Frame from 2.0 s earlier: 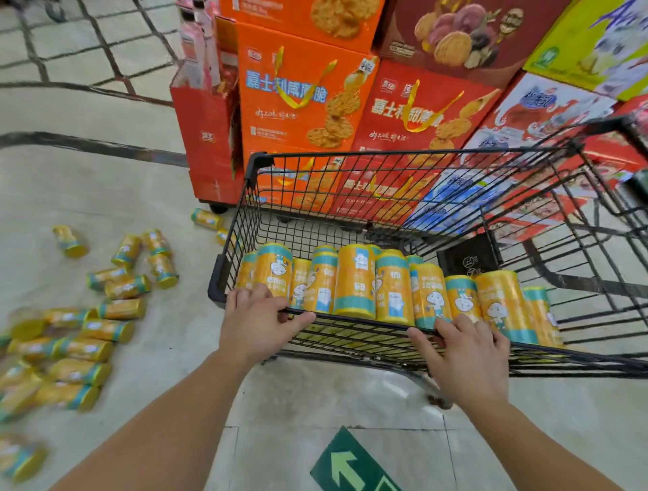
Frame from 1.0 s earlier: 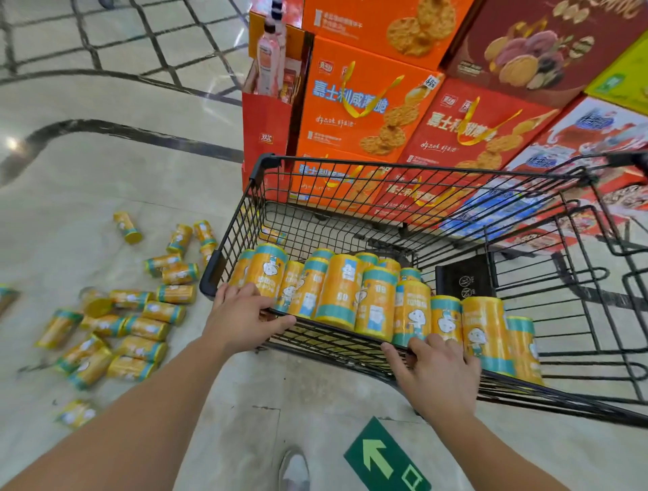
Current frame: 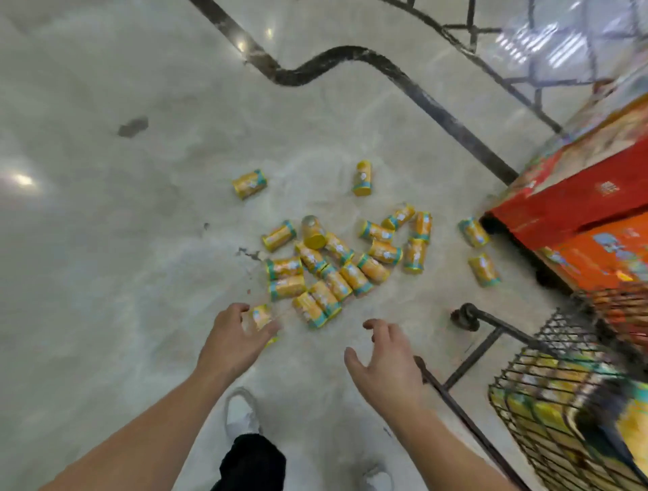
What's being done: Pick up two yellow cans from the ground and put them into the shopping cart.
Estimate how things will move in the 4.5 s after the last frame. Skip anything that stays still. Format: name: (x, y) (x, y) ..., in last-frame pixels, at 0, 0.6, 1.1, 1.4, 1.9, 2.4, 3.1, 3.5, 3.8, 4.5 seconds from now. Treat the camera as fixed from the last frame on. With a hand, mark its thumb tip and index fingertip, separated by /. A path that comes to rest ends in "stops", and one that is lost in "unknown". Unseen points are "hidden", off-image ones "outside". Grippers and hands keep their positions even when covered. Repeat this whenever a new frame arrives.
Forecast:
yellow can with teal band: (263, 321) (263, 321) (263, 324) (269, 299) (496, 245) outside (621, 392) outside hidden hidden
yellow can with teal band: (310, 310) (310, 310) (305, 306) (319, 293) (588, 281) outside outside outside hidden hidden
left hand: (278, 320)/(250, 308) (271, 323)/(246, 320) (275, 324)/(257, 321) (285, 303)/(265, 291) (515, 270)/(482, 208) outside (625, 410)/(615, 395) outside outside (294, 261)/(282, 244)
right hand: (348, 346)/(364, 323) (298, 318)/(312, 297) (302, 319)/(316, 300) (307, 301)/(334, 285) (531, 282)/(597, 263) outside outside outside outside (339, 277)/(352, 264)

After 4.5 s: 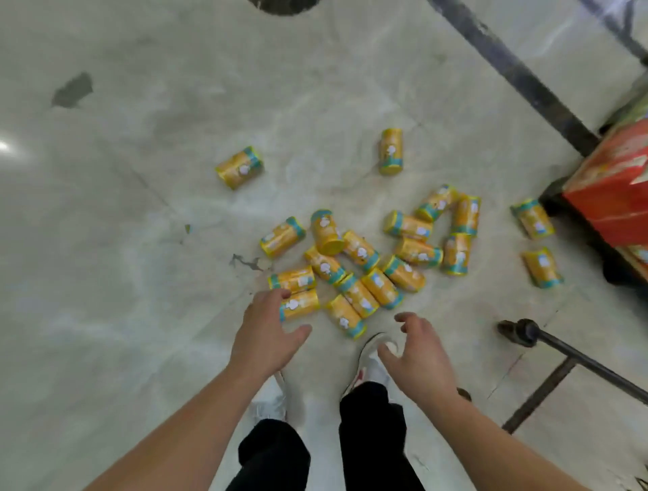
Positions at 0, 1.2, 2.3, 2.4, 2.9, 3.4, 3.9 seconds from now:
yellow can with teal band: (300, 305) (336, 296) outside outside outside hidden hidden
yellow can with teal band: (345, 316) (381, 305) outside outside outside hidden hidden
left hand: (310, 326)/(291, 293) (347, 317)/(328, 282) outside outside outside outside (317, 294)/(301, 264)
right hand: (378, 344)/(395, 317) (362, 316)/(396, 293) outside outside outside unknown

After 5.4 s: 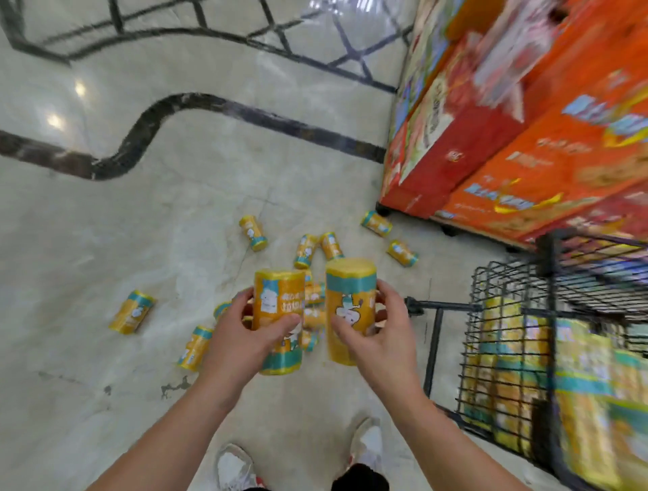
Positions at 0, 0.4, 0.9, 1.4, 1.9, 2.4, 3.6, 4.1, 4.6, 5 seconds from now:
yellow can with teal band: (279, 320) (637, 290) (593, 334) (583, 347) hidden hidden hidden hidden hidden hidden
yellow can with teal band: (350, 309) outside outside (641, 367) hidden hidden hidden hidden hidden hidden
yellow can with teal band: (247, 344) (247, 344) (247, 344) (247, 344) (247, 344) (247, 344) (264, 335) (339, 238) outside (569, 329)
yellow can with teal band: (300, 335) (300, 335) (300, 335) (300, 335) (300, 335) (300, 335) (295, 324) (404, 244) outside (647, 354)
left hand: (300, 319)/(274, 292) outside/(618, 254) (609, 334)/(573, 317) (599, 333)/(544, 307) (485, 253)/(458, 231) (239, 322)/(223, 299) (262, 353)/(264, 325) (355, 268)/(330, 224) outside (576, 321)/(545, 304)
right hand: (330, 322)/(365, 282) outside outside (646, 352)/outside (549, 243)/(558, 224) (290, 320)/(299, 299) (291, 340)/(303, 318) (377, 262)/(423, 231) outside (633, 331)/outside

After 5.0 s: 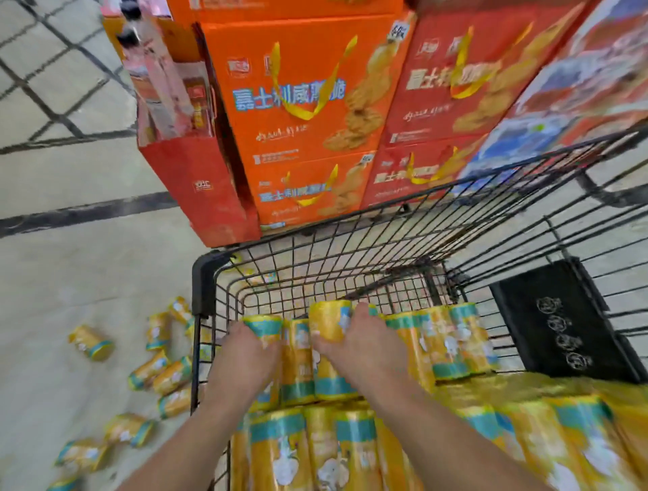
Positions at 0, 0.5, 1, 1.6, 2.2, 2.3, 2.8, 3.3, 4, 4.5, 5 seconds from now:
yellow can with teal band: (263, 356) (239, 351) hidden hidden hidden hidden hidden hidden hidden hidden hidden
yellow can with teal band: (333, 347) (314, 360) hidden hidden hidden hidden hidden hidden hidden hidden hidden
yellow can with teal band: outside outside outside outside outside outside outside outside (282, 356) stops
yellow can with teal band: (130, 430) (130, 430) (130, 430) (130, 430) (118, 427) (107, 426) outside outside (415, 349) (389, 378) hidden
left hand: (281, 337)/(248, 334) (280, 348)/(259, 320) outside outside outside outside outside outside (297, 349)/(265, 346) (222, 346)/(184, 306) outside
right hand: (310, 331)/(352, 315) (289, 327)/(320, 305) outside (38, 472)/(56, 438) (115, 442)/(125, 413) (103, 443)/(116, 411) outside outside/(21, 287) (404, 346)/(422, 343) (309, 294)/(337, 263) outside

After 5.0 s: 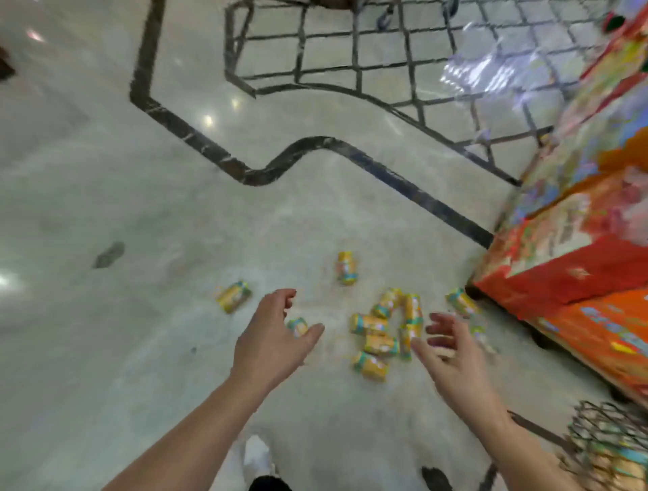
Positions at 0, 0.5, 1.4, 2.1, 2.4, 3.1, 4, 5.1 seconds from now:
yellow can with teal band: (234, 296) (234, 296) (252, 285) (537, 319) outside outside hidden hidden
yellow can with teal band: (298, 327) (298, 327) (300, 313) (608, 378) outside outside hidden hidden
left hand: (323, 323)/(297, 290) (233, 298)/(217, 285) (255, 296)/(247, 277) (550, 334)/(532, 288) outside outside outside (391, 351)/(393, 334)
right hand: (411, 344)/(425, 319) (281, 321)/(291, 310) (293, 321)/(309, 308) (582, 367)/(629, 356) outside outside outside (375, 353)/(376, 377)

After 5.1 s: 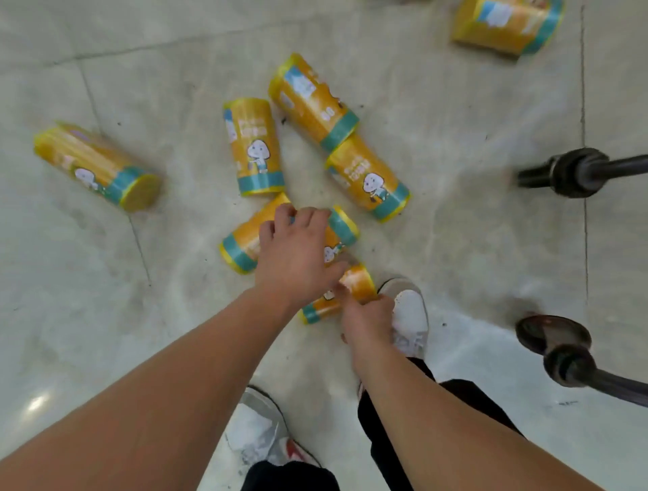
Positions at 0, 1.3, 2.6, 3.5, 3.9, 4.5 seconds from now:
yellow can with teal band: (253, 237) hidden hidden (278, 228) (283, 237) hidden

